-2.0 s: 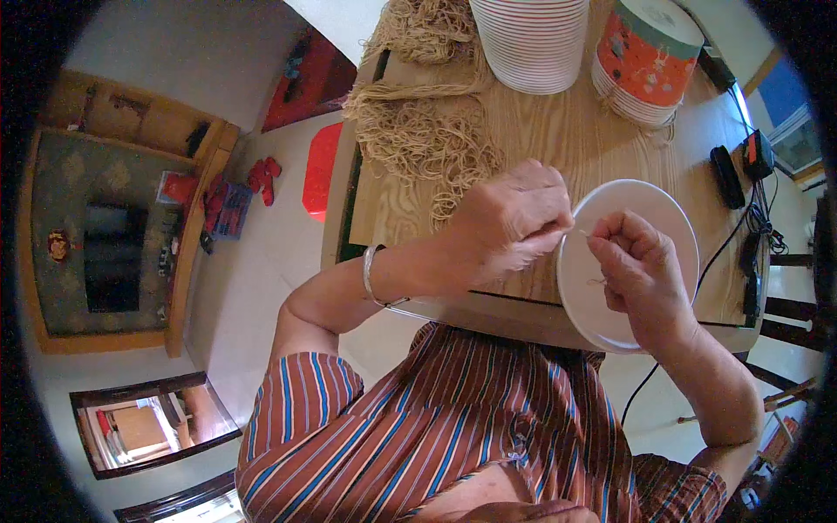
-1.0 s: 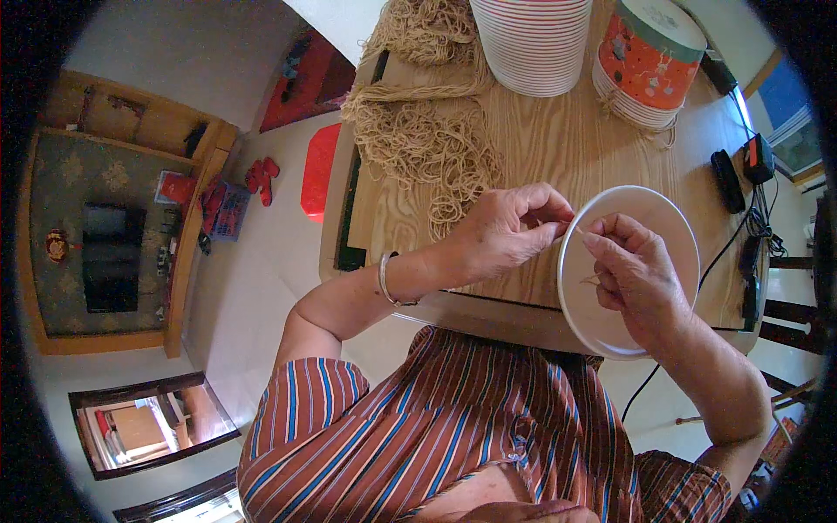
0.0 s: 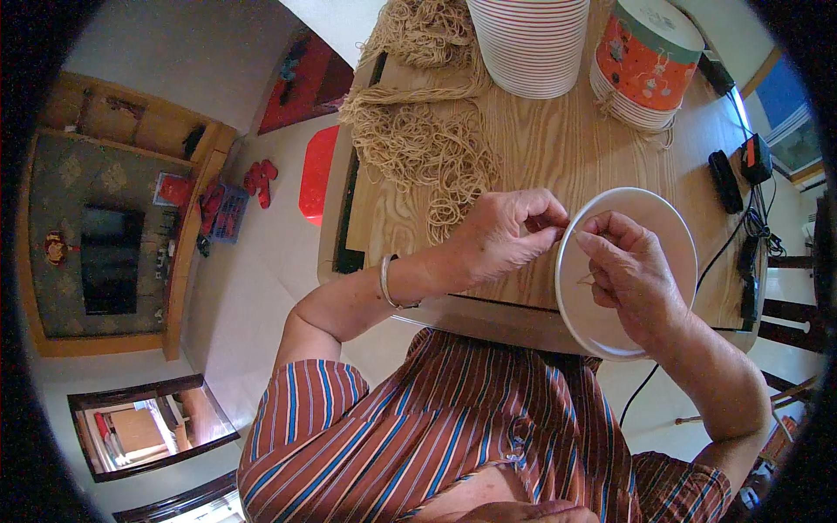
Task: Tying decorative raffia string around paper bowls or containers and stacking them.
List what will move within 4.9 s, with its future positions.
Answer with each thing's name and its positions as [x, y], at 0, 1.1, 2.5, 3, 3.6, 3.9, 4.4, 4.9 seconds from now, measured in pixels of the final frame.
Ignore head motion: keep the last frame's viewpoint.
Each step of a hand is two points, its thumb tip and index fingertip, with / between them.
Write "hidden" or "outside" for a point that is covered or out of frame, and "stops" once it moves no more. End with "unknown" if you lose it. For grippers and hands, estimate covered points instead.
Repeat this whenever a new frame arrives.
beige raffia string: [573, 231] [568, 223] [608, 216] [594, 237] [587, 240] [575, 239] [582, 231] [590, 227]
left hand: [556, 235]/[562, 224] [545, 209]/[548, 209] [624, 217]/[622, 209] [576, 258]/[586, 248] [578, 274]/[580, 266] [562, 249]/[565, 237] [578, 238]/[573, 228] [585, 237]/[582, 225]
right hand: [585, 234]/[584, 240] [578, 248]/[581, 243] [593, 255]/[588, 226] [592, 223]/[601, 250] [583, 228]/[586, 255] [581, 238]/[585, 253] [590, 241]/[597, 235] [598, 236]/[600, 227]

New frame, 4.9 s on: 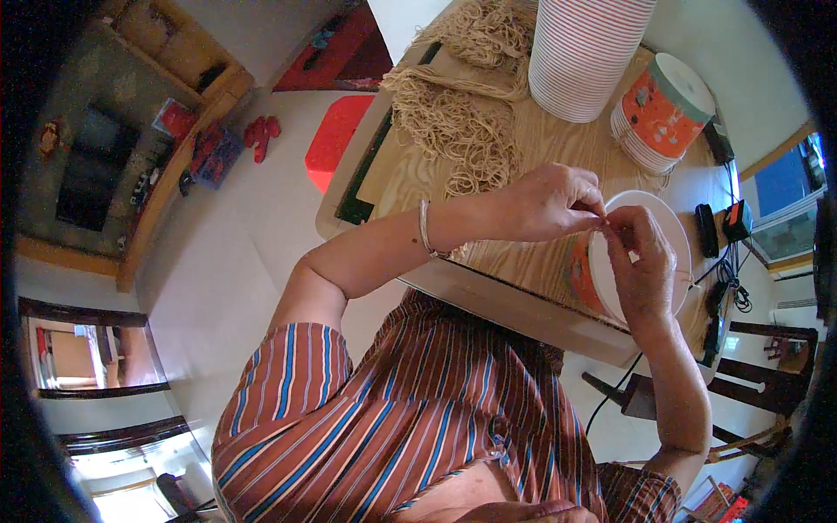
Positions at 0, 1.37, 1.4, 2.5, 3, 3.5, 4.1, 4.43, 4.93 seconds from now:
beige raffia string: [604, 222] [604, 234] [605, 234] [606, 238] [609, 238] stops
left hand: [599, 228]/[597, 220] [592, 233]/[594, 229] [591, 232]/[594, 228] [600, 237]/[598, 232] [600, 243]/[600, 232] [604, 236]/[605, 235] [608, 239]/[604, 236] [605, 247]/[605, 237] [606, 236]/[609, 235]
right hand: [609, 231]/[613, 223] [617, 232]/[610, 237] [617, 232]/[610, 235] [609, 233]/[612, 239] [623, 228]/[615, 239] [611, 247]/[612, 243] [620, 244]/[622, 238] [625, 237]/[620, 243] [616, 242]/[614, 239]

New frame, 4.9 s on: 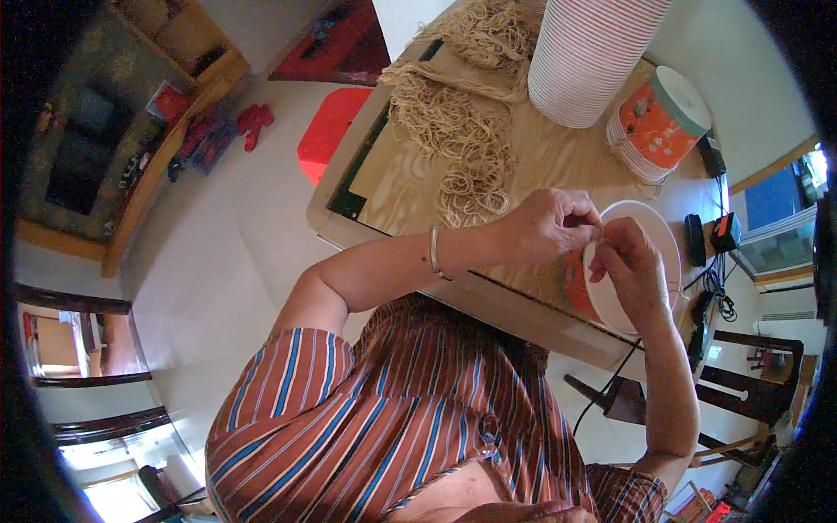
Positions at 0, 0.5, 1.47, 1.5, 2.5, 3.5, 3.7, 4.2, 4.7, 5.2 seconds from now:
beige raffia string: [600, 238] [606, 233] [611, 238] [611, 239] [607, 228] [610, 231] [610, 229] [614, 229] [618, 233] [612, 228]
right hand: [602, 243]/[600, 239] [611, 244]/[612, 233] [620, 235]/[614, 241] [620, 236]/[614, 242] [611, 240]/[613, 223] [623, 233]/[617, 233] [614, 240]/[616, 227] [619, 228]/[620, 229] [626, 221]/[625, 228] [612, 232]/[620, 228]

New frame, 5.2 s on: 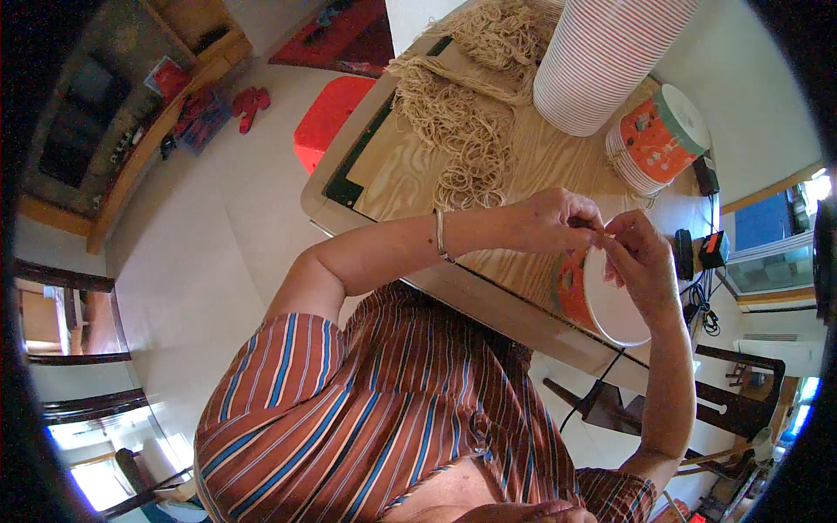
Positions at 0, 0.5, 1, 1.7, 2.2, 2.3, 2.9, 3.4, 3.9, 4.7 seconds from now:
orange paper bowl with white inside: [613, 281] [612, 282] [612, 281] [613, 279] [613, 281] [613, 280] [610, 283] [609, 285] [607, 286] [607, 298]
beige raffia string: [603, 235] [598, 232] [601, 236] [604, 245] [602, 243] [600, 242] [593, 254] [600, 248] stops
left hand: [594, 245]/[594, 243] [594, 247]/[595, 242] [596, 249]/[597, 243] [595, 245]/[597, 243] [587, 243]/[591, 242] [583, 244]/[586, 244] [579, 261]/[579, 252] [587, 248]/[595, 233] [590, 262]/[589, 256] [576, 251]/[580, 253]
right hand: [603, 239]/[611, 236] [603, 230]/[609, 246] [606, 234]/[609, 243] [612, 242]/[614, 246] [611, 240]/[617, 246] [613, 241]/[618, 246] [606, 249]/[612, 248] [612, 242]/[619, 244] [613, 244]/[613, 232] [633, 239]/[630, 224]

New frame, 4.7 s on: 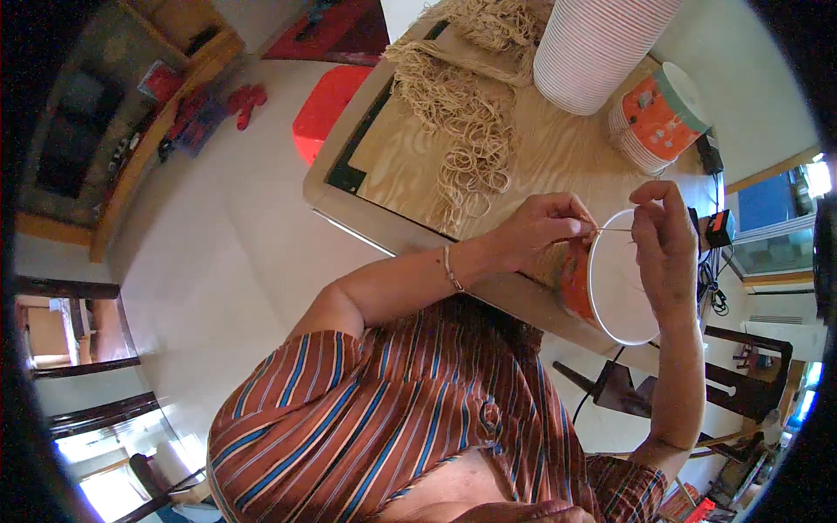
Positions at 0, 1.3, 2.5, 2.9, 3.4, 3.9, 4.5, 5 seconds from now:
orange paper bowl with white inside: [617, 277] [616, 287] [619, 288] [620, 284] [628, 292] [743, 146] [737, 52] [705, 61]
beige raffia string: [613, 230] [619, 221] [649, 343] [645, 335] [656, 334] hidden hidden hidden
left hand: [583, 230]/[587, 233] [597, 228]/[583, 226] [589, 227]/[584, 221] [590, 226]/[582, 221] [598, 244]/[585, 237] [713, 117]/[706, 103] [709, 60]/[716, 54] [675, 76]/[675, 67]
right hand: [640, 216]/[637, 201] [683, 235]/[684, 243] [648, 325]/[647, 345] [643, 332]/[651, 348] [652, 330]/[650, 346] [755, 202]/[751, 206] [737, 99]/[732, 99] [712, 105]/[710, 100]

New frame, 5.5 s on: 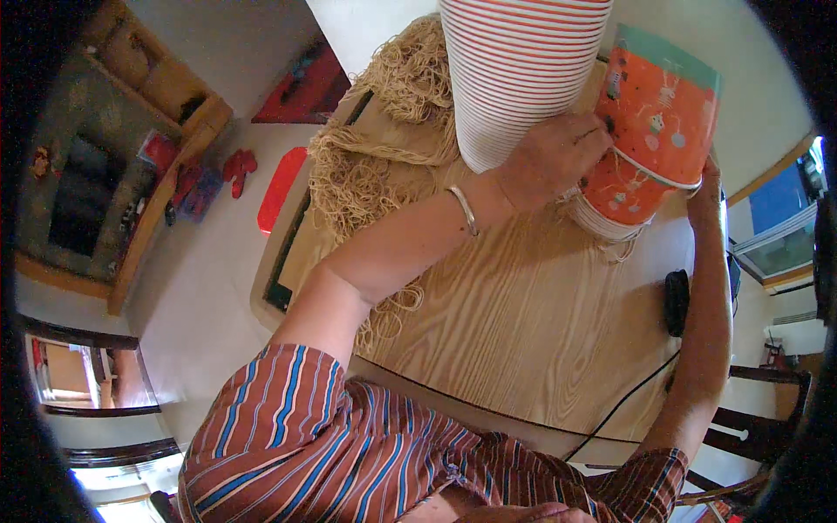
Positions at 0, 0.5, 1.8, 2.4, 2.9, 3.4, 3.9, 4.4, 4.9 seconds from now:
orange paper bowl with white inside: [659, 109] [650, 132] [636, 152] stops
left hand: [592, 154]/[597, 144] [579, 184]/[588, 171] [565, 203]/[570, 197] [565, 202]/[571, 196] [547, 215]/[569, 204] [491, 336]/[497, 329] [441, 367]/[448, 361] [431, 388]/[438, 380] [402, 393]/[407, 387]
right hand: [685, 151]/[681, 135] [678, 172]/[675, 151] [667, 178]/[658, 169] [656, 188]/[658, 174] [686, 188]/[682, 182] [578, 241]/[588, 204] [581, 255]/[581, 242] [613, 266]/[624, 248] [567, 288]/[572, 271]

